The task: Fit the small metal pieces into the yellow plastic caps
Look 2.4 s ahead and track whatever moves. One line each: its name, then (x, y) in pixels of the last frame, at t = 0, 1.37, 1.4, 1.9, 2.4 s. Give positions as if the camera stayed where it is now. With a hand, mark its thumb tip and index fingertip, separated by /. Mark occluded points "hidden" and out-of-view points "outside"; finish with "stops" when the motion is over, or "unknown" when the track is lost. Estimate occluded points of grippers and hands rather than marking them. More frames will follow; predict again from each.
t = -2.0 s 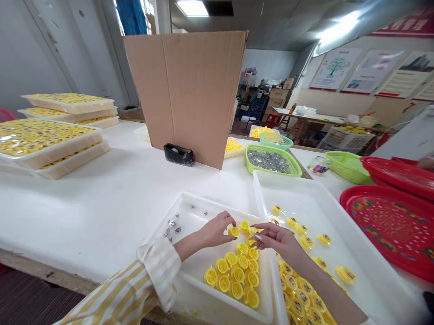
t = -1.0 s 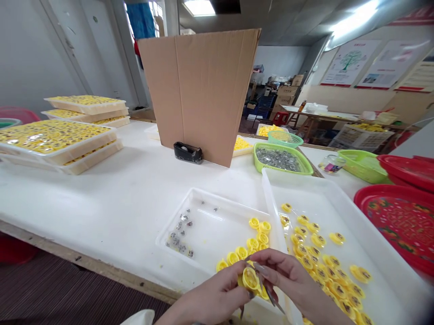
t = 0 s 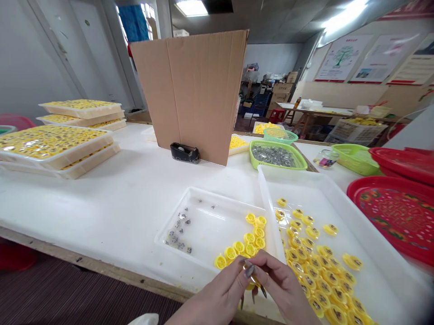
yellow plastic cap: (249, 271) (282, 278) (291, 271) (341, 237) hidden
left hand: (251, 270)/(261, 269) (295, 287)/(283, 257) (296, 282)/(284, 252) (262, 228)/(258, 217) (255, 235)/(249, 223)
right hand: (253, 266)/(247, 267) (301, 261)/(290, 252) (301, 261)/(290, 252) (339, 230)/(348, 240) (292, 208)/(291, 203)

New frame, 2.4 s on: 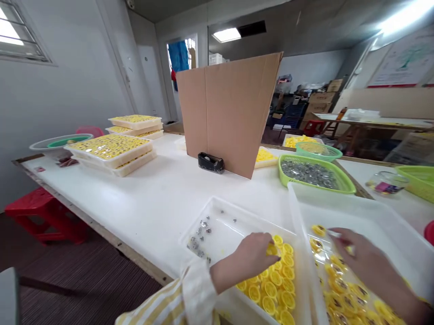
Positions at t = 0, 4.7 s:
left hand: (281, 261)/(274, 245) (275, 278)/(266, 265)
right hand: (333, 238)/(331, 232) (292, 246)/(288, 253)

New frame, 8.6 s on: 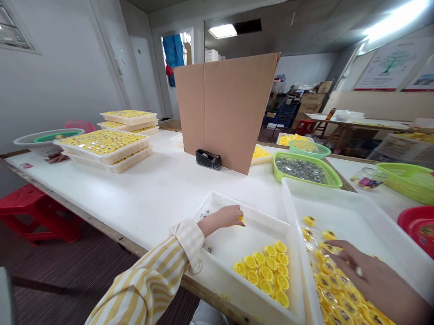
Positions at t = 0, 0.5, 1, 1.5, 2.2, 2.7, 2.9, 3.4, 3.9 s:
yellow plastic cap: (241, 218) (210, 214) (208, 221) (233, 244) (240, 243) (233, 239) (235, 240) (240, 245) (241, 256)
small round metal piece: hidden hidden (227, 236) (250, 244) (247, 241) (250, 243) (251, 243) (254, 245) (244, 258)
left hand: (243, 225)/(241, 221) (215, 220)/(213, 215) (216, 225)/(212, 219) (244, 252)/(237, 241) (249, 251)/(248, 240) (244, 243)/(239, 234) (245, 246)/(243, 236) (249, 254)/(247, 240) (249, 270)/(250, 248)
right hand: (326, 253)/(324, 247) (214, 250)/(212, 245) (225, 240)/(226, 237) (251, 248)/(249, 240) (249, 243)/(245, 237) (250, 241)/(243, 229) (247, 243)/(241, 233) (256, 253)/(265, 233) (252, 267)/(267, 238)

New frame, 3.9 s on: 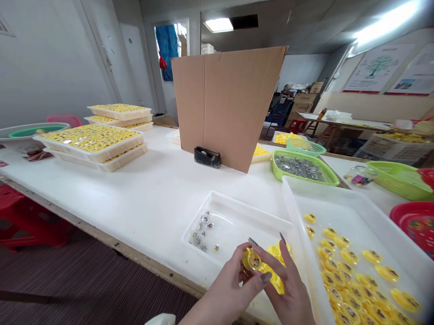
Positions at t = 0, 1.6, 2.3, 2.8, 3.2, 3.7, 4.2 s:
yellow plastic cap: (252, 260) (298, 310) (371, 256) hidden hidden hidden hidden
yellow plastic cap: hidden hidden (245, 272) (238, 263) (225, 252) (227, 252) (225, 244)
left hand: (264, 276)/(262, 251) (290, 313)/(275, 282) (232, 266)/(241, 258) (239, 273)/(240, 259) (225, 264)/(223, 252) (228, 264)/(232, 252) (232, 254)/(229, 247)
right hand: (264, 271)/(280, 241) outside/(297, 315) (364, 256)/(369, 271) (308, 224)/(304, 221) (207, 231)/(209, 225) (220, 236)/(220, 222) (226, 227)/(230, 224)

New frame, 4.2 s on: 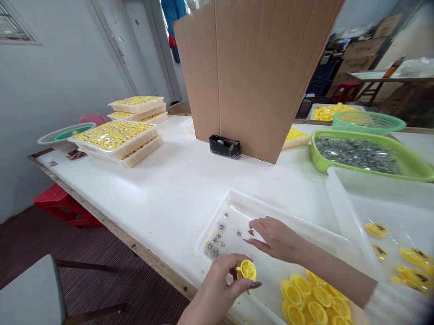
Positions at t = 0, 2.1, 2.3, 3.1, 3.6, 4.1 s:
yellow plastic cap: (247, 269) hidden hidden outside stops
yellow plastic cap: hidden (297, 296) (281, 287) (269, 279) (282, 264) (299, 273)
small round metal piece: (251, 232) hidden hidden outside stops
small round metal piece: hidden hidden hidden hidden (301, 255) (301, 272)
left hand: (257, 282)/(252, 268) (301, 313)/(301, 291) (287, 300)/(283, 280) (274, 299)/(275, 258) (298, 281)/(286, 264) (312, 291)/(310, 276)

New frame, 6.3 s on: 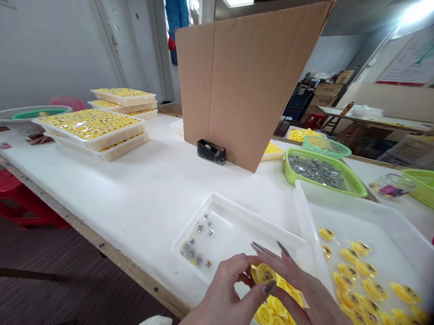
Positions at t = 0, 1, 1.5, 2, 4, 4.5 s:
yellow plastic cap: (263, 274) (266, 272) (264, 279) (272, 287) (249, 277) (275, 276)
small round metal piece: (267, 274) hidden hidden (277, 289) hidden hidden
left hand: (265, 286)/(261, 261) (281, 308)/(272, 269) (277, 306)/(271, 278) outside/(279, 277) unknown
right hand: (279, 287)/(269, 255) (272, 285)/(276, 267) (275, 289)/(277, 287) (279, 309)/(273, 283) (250, 274)/(256, 297) (285, 270)/(279, 292)

